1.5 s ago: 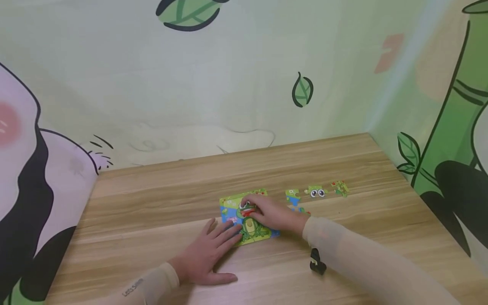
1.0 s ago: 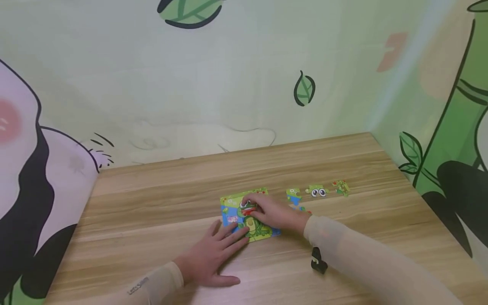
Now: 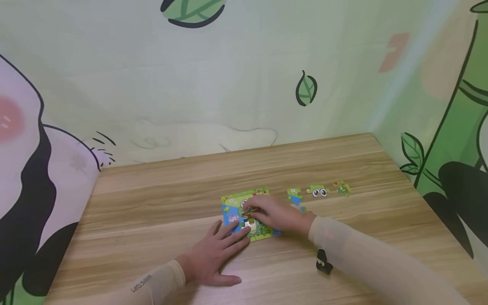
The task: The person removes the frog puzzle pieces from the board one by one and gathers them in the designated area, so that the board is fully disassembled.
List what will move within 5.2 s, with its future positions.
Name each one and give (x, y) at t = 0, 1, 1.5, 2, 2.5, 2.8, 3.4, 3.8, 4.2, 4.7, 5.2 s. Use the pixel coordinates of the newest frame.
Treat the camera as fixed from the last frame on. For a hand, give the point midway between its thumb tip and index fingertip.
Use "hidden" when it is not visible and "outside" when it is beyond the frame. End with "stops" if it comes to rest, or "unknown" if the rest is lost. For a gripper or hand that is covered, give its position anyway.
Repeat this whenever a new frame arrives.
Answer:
frog mouth puzzle piece: (250, 213) (250, 192) (272, 193) (307, 194) (327, 209) (329, 213) (326, 210) stops
left hand: (243, 249) (244, 250) (244, 250) (243, 249) (230, 226) (230, 222) (228, 219) stops
right hand: (243, 210) (244, 191) (266, 184) (296, 182) (312, 194) (313, 198) (303, 195) (281, 199) (262, 204) stops

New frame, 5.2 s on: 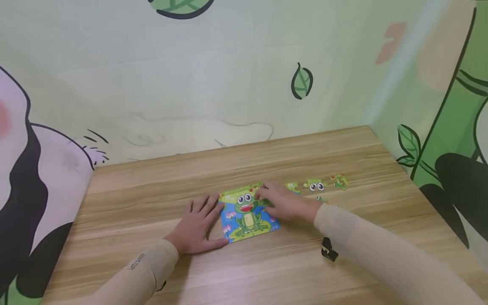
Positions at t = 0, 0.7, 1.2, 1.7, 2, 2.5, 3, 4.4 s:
blue and green pond puzzle piece: (265, 208) (265, 207) (265, 208) (265, 208) (264, 208) (265, 208) (294, 200) (349, 204)
right hand: (257, 202) (256, 200) (256, 199) (256, 198) (257, 197) (257, 196) (286, 188) (319, 177)

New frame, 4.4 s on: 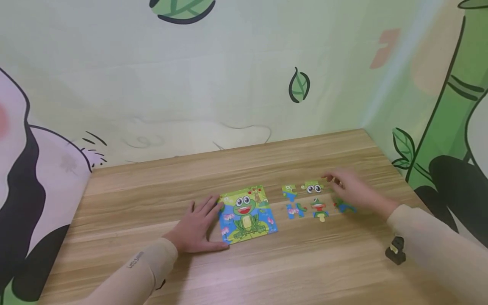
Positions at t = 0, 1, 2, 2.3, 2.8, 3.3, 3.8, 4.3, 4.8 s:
blue lotus corner puzzle piece: (230, 232) (230, 232) (230, 232) (230, 231) (230, 228) (266, 214) (297, 221) (302, 231) (301, 234)
right hand: (317, 179) (234, 216) (230, 222) (229, 221) (229, 214) (257, 202) (287, 207) (292, 217) (287, 205)

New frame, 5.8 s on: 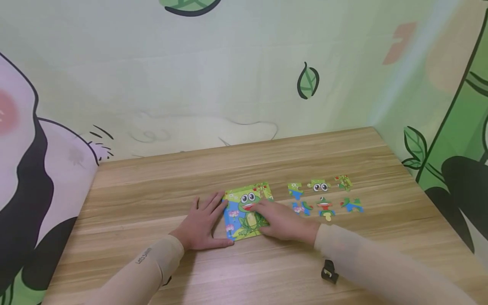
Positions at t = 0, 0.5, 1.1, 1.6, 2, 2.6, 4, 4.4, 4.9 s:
frog belly puzzle piece: (251, 225) (250, 224) (250, 224) (251, 222) (289, 216) (332, 233) hidden hidden hidden
right hand: (250, 213) (249, 213) (249, 216) (250, 214) (285, 206) (322, 221) (264, 207) (259, 209) (257, 211)

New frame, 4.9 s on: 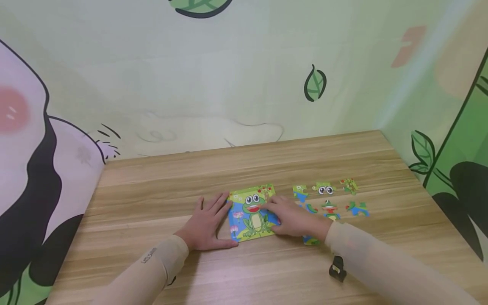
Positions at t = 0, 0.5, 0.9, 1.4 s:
lily pad corner puzzle piece: (272, 224) (274, 222) (278, 221) (327, 218)
right hand: (261, 212) (263, 212) (268, 209) (312, 205)

